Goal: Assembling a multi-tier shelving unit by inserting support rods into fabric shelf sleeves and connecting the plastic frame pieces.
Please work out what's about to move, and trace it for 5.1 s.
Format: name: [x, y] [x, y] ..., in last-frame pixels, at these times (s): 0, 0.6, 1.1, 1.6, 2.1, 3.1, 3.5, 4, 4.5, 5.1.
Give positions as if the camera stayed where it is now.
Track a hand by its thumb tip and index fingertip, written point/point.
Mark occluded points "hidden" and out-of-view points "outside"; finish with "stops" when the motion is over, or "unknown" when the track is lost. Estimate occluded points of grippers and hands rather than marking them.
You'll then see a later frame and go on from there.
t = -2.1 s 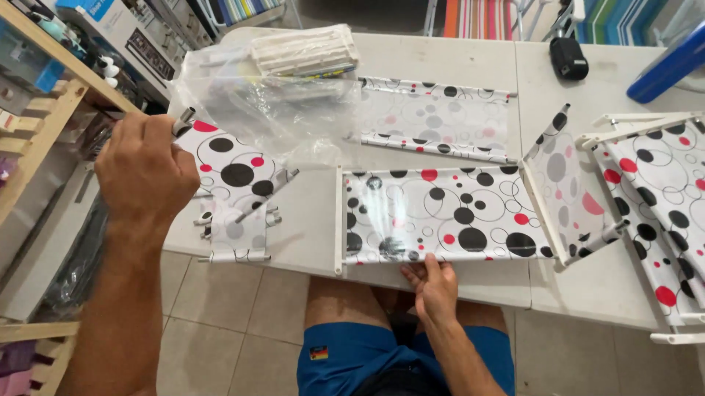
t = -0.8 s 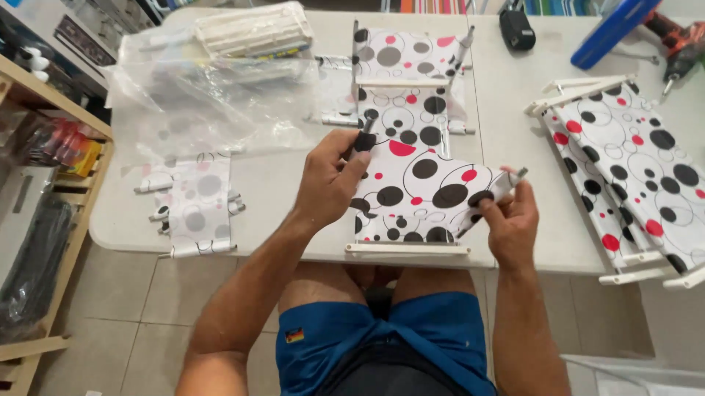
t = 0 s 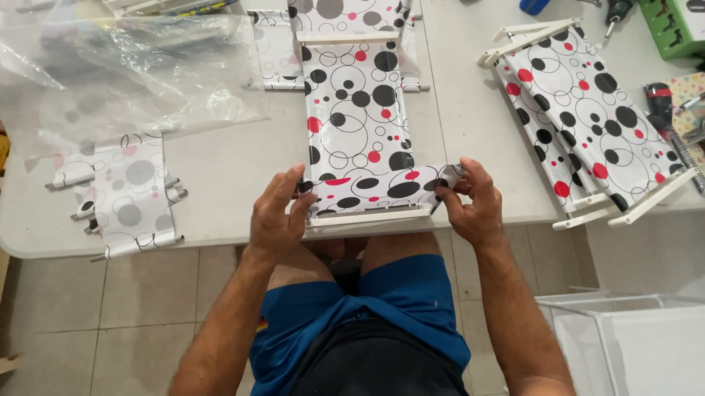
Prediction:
small polka-dot side panel with rods: [374, 189] [376, 203] [375, 196] [371, 200] [371, 199] [364, 202] [364, 195] [360, 206] [374, 203] [357, 214]
left hand: [312, 197]/[301, 165] [316, 202]/[308, 181] [319, 202]/[314, 182] [317, 202]/[309, 181] [316, 203]/[307, 182] [314, 214]/[303, 206] [316, 216]/[313, 201] [310, 227]/[270, 189] [318, 227]/[312, 220] [282, 218]/[288, 215]
right hand: [441, 186]/[467, 158] [440, 200]/[472, 187] [437, 198]/[454, 191] [441, 201]/[471, 189] [439, 202]/[470, 190] [445, 196]/[462, 190] [445, 195]/[463, 188] [434, 214]/[478, 178] [429, 213]/[433, 212] [411, 241]/[413, 222]

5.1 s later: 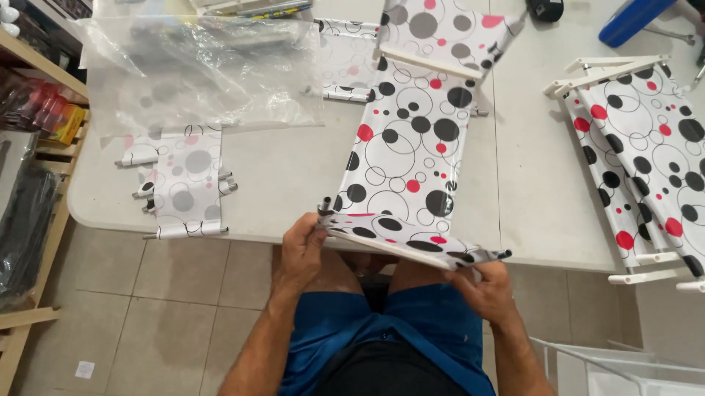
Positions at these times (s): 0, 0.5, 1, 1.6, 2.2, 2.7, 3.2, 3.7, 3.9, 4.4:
polka-dot fabric shelf with attached end panel: [405, 148] [407, 180] [406, 183] [405, 183] [417, 197] stops
small polka-dot side panel with rods: [405, 236] [305, 211] [291, 173] [313, 154] [316, 159] [316, 159] [316, 159] [331, 146] [341, 145] [342, 148]
polka-dot fabric shelf with white end bars: [655, 154] [655, 154] [655, 154] [655, 154] outside [620, 90] [511, 66] [465, 96] [445, 94] [436, 101]
left hand: [325, 226]/[331, 223] [282, 172]/[285, 157] [293, 189]/[289, 164] [301, 171]/[306, 164] [275, 199]/[274, 184] [255, 156]/[298, 115] [379, 143]/[387, 107] [297, 57]/[311, 47] [326, 58]/[336, 43] [334, 54]/[341, 45]
right hand: [450, 267]/[455, 249] [405, 235]/[407, 228] [362, 232]/[363, 226] [531, 303]/[530, 304] outside outside outside [326, 7]/[345, 19] [329, 15]/[347, 34] [330, 12]/[346, 33]

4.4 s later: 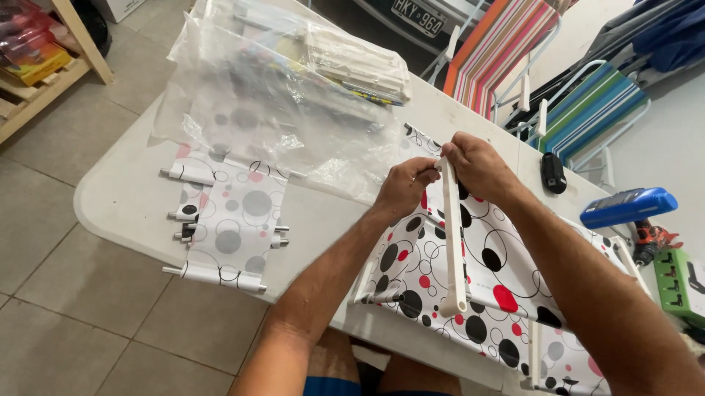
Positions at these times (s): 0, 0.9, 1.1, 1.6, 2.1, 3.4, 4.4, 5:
small polka-dot side panel with rods: [399, 244] [401, 247] [401, 243] [403, 244] [405, 235] [516, 312] hidden hidden
polka-dot fabric shelf with white end bars: [534, 262] [516, 288] [528, 268] [524, 277] [523, 271] [553, 286] stops
left hand: [434, 171]/[441, 166] [429, 177]/[431, 163] [393, 247]/[397, 230] [413, 322]/[403, 295] [409, 309]/[400, 294] [610, 294]/[611, 281] [625, 277]/[607, 275] [624, 277]/[601, 274]
right hand: [447, 140]/[448, 159] [440, 162]/[442, 160] [416, 306]/[409, 264] [409, 310]/[401, 283] [407, 305]/[394, 278] [578, 297]/[580, 281] [584, 274]/[575, 263] [583, 277]/[571, 263]

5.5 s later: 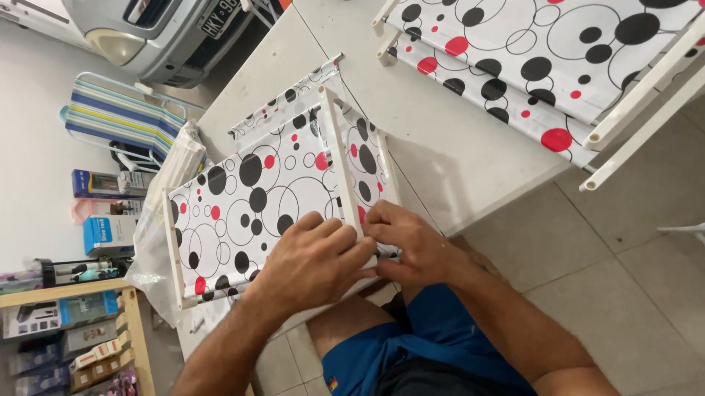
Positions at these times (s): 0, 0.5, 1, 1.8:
left hand: [379, 273]/[370, 246] [365, 261]/[357, 240] [363, 255]/[352, 236] [362, 254]/[356, 235]

